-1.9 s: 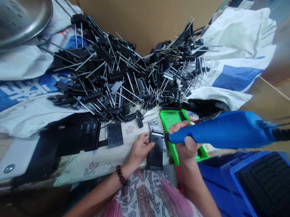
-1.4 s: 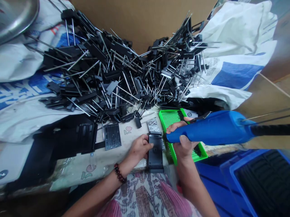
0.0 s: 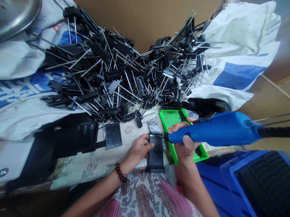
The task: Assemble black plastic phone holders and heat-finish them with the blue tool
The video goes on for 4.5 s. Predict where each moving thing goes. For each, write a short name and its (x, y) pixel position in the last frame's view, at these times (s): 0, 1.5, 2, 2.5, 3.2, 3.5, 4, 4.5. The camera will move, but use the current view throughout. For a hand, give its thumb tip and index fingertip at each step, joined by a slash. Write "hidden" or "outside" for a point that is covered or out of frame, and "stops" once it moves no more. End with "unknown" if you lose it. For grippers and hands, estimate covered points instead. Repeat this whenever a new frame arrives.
blue electric screwdriver: (215, 130) (213, 134) hidden hidden (216, 126) (218, 129) (215, 125) (210, 121)

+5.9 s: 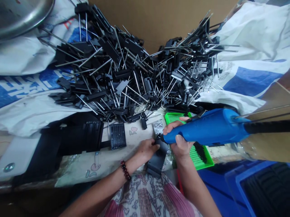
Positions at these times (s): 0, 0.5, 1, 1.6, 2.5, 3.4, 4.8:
blue electric screwdriver: (206, 128) (210, 130) (215, 131) (241, 141) (258, 155) (244, 155) (289, 170)
black phone holder with round mount: (158, 157) (158, 158) (159, 157) (161, 143) stops
left hand: (159, 145)/(154, 149) (159, 146)/(156, 150) (163, 146)/(158, 149) (164, 140)/(156, 139) stops

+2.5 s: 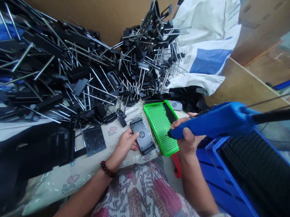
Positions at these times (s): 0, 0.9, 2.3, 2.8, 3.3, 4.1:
blue electric screwdriver: (211, 122) (196, 126) (222, 128) (200, 120) (201, 122) (220, 127)
right hand: (184, 127)/(190, 115) (167, 136)/(170, 119) (185, 143)/(182, 118) (176, 127)/(183, 115) (177, 127)/(183, 117) (184, 133)/(189, 115)

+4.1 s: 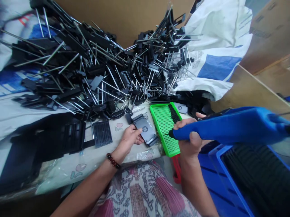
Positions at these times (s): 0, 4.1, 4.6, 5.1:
blue electric screwdriver: (227, 128) hidden hidden (175, 98)
black plastic holder plate: hidden (68, 141) (58, 137) (63, 142)
left hand: (144, 129)/(140, 129) (57, 154)/(53, 139) (39, 154)/(41, 134) (44, 144)/(43, 131)

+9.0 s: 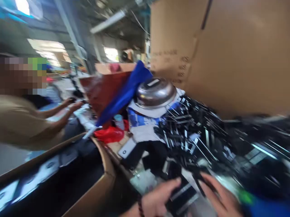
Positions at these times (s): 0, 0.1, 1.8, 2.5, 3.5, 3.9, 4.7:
black plastic holder plate: hidden (181, 198) (185, 208) outside outside outside (185, 195)
black clamp jaw with two metal rods: hidden (201, 183) (196, 198) (209, 211) (202, 205) (201, 208) (189, 175)

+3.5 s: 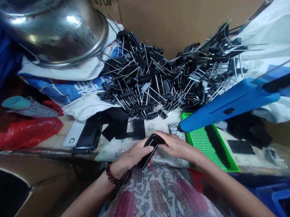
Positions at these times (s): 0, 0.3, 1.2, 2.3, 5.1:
black plastic holder plate: (147, 154) (146, 155) (145, 140) hidden (123, 141)
black clamp jaw with two metal rods: (157, 139) (157, 141) (146, 124) hidden hidden
left hand: (155, 147)/(157, 142) (155, 149)/(157, 145) (149, 132)/(151, 130) unknown
right hand: (159, 144)/(153, 142) (158, 148)/(153, 143) (153, 137)/(154, 132) (170, 105)/(173, 98) unknown

